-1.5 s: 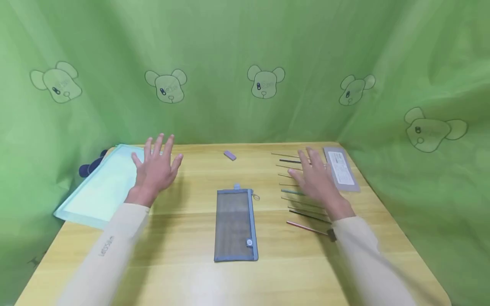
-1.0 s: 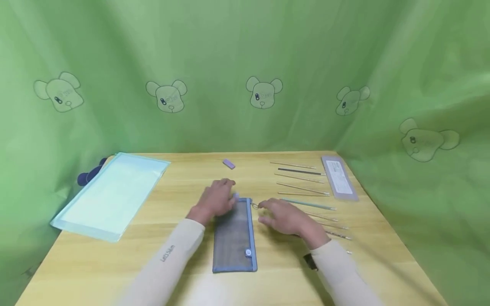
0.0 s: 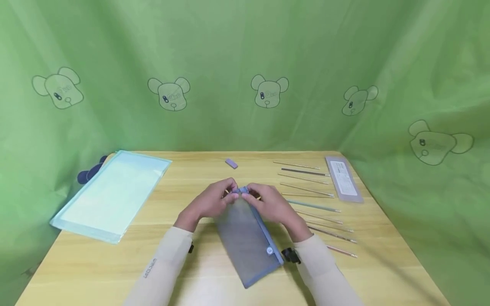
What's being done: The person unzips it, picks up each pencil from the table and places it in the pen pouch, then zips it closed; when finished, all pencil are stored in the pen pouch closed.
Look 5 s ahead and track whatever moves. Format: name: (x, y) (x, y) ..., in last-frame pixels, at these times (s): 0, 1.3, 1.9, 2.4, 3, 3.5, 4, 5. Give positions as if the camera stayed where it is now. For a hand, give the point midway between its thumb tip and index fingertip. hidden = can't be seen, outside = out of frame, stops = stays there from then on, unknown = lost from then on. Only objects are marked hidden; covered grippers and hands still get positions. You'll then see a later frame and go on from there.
blue mesh zipper pen pouch: (247, 236) (236, 200) (213, 178) (219, 176) (219, 184) (218, 212) (216, 214) (205, 212)
left hand: (249, 195) (240, 174) (195, 158) (198, 154) (206, 162) (220, 195) (224, 199) (212, 204)
right hand: (255, 195) (250, 178) (273, 179) (278, 178) (256, 178) (250, 189) (243, 194) (254, 204)

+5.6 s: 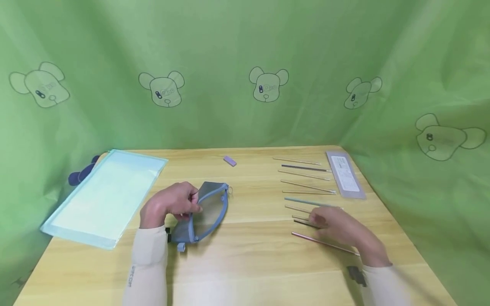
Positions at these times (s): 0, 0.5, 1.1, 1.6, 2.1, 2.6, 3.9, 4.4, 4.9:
blue mesh zipper pen pouch: (202, 214) (202, 215) (202, 214) (202, 213) (202, 212) (204, 210) (213, 207) stops
pink pencil: (325, 244) (324, 241) (308, 244) (279, 234) (270, 233) (251, 216) (217, 205) hidden hidden
left hand: (209, 209) (210, 208) (209, 207) (209, 207) (209, 207) (211, 205) (227, 200) (222, 199) (221, 199)
right hand: (322, 229) (330, 238) (309, 236) (284, 227) (276, 226) (264, 210) (227, 195) (246, 191) (309, 211)

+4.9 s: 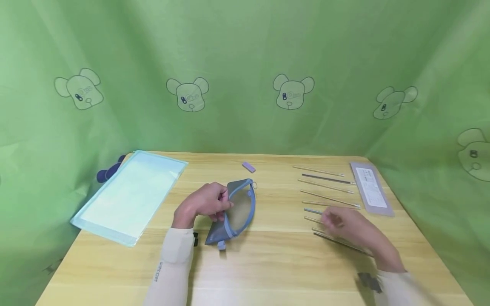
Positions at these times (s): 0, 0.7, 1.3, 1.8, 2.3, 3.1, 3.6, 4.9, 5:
black pencil: (347, 245) (352, 249) (310, 243) (284, 236) (267, 220) (242, 208) hidden hidden hidden
yellow pencil: (318, 222) (318, 222) (318, 222) (318, 222) (318, 222) (318, 222) (318, 222) (318, 222) (333, 225)
right hand: (332, 224) (359, 247) (313, 238) (290, 227) (277, 213) (251, 198) (252, 199) (353, 232) (351, 232)

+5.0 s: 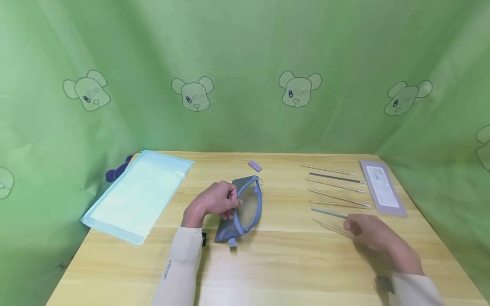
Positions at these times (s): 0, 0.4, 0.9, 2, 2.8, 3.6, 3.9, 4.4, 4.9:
yellow pencil: (348, 235) (332, 228) (322, 235) (283, 226) (250, 209) (249, 211) (251, 211) hidden hidden
yellow pencil: (341, 229) (328, 222) (315, 216) (329, 223) stops
right hand: (361, 233) (341, 226) (326, 230) (290, 214) (261, 195) (258, 202) (258, 201) (270, 196) (321, 204)

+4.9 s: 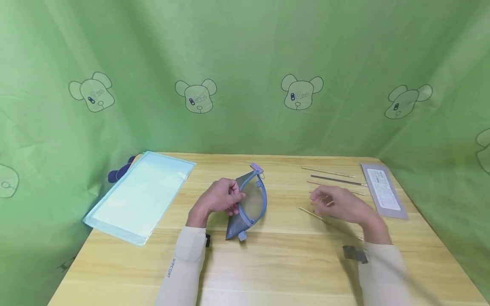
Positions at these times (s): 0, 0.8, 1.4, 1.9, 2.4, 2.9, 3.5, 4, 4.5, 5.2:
yellow pencil: (332, 224) (332, 224) (331, 222) (305, 222) (286, 209) (267, 206) (254, 205) hidden hidden hidden
right hand: (323, 206) (345, 220) (347, 221) (316, 223) (299, 208) (279, 204) (263, 199) (280, 193) (325, 198) (359, 210)

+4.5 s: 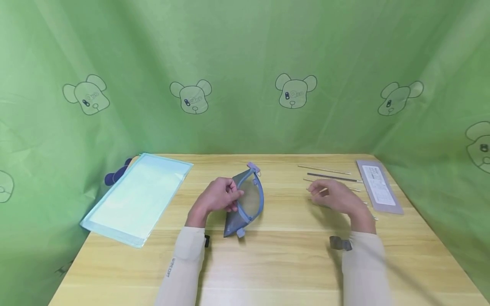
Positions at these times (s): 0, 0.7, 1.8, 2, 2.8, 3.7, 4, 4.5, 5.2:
teal pencil: (344, 211) (344, 211) (335, 209) (334, 210) (298, 212) (264, 206) (258, 204) hidden hidden
left hand: (251, 195) (252, 196) (252, 197) (252, 197) (253, 197) (259, 202) (261, 200) (257, 193) (254, 194)
right hand: (321, 195) (355, 206) (349, 210) (347, 211) (305, 211) (271, 196) (266, 193) (270, 188) (331, 193)

